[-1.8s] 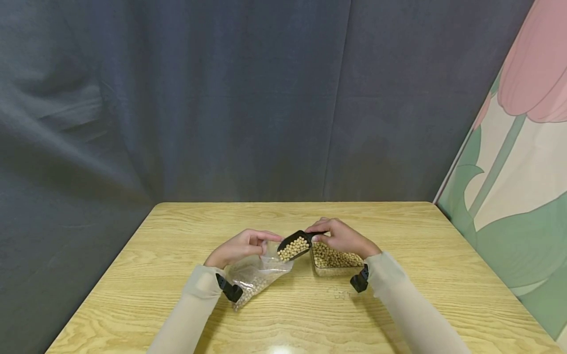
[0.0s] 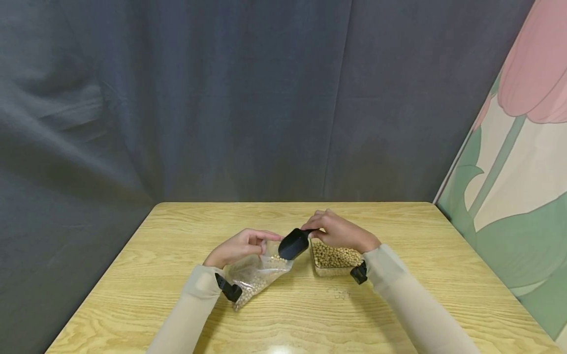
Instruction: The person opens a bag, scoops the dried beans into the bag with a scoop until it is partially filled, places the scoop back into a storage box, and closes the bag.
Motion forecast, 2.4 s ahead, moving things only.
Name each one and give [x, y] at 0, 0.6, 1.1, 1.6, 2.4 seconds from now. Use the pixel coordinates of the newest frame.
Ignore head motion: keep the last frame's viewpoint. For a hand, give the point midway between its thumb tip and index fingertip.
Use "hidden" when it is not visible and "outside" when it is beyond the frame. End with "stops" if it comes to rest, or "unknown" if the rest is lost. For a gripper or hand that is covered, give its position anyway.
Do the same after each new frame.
black plastic scoop: [295, 243] [297, 240] [302, 235] [312, 233] [342, 232]
left hand: [280, 243] [279, 243] [275, 239] [269, 234] [273, 237]
right hand: [311, 234] [314, 231] [322, 226] [332, 225] [361, 223]

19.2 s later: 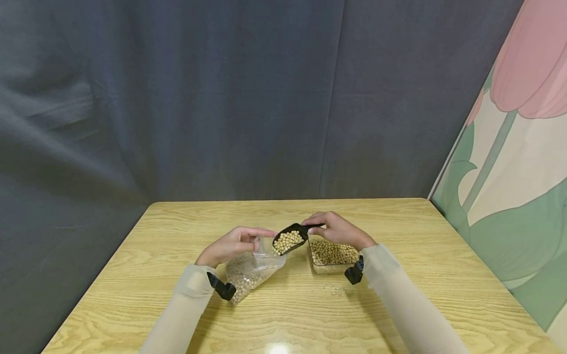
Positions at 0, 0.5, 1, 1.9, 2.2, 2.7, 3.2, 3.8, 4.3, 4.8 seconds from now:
black plastic scoop: [291, 238] [292, 237] [292, 237] [291, 238] [291, 237] [291, 237] [290, 236] [290, 235] [292, 232] [301, 227]
right hand: [310, 228] [310, 228] [309, 227] [309, 227] [309, 227] [309, 227] [308, 227] [309, 225] [312, 224] [322, 220]

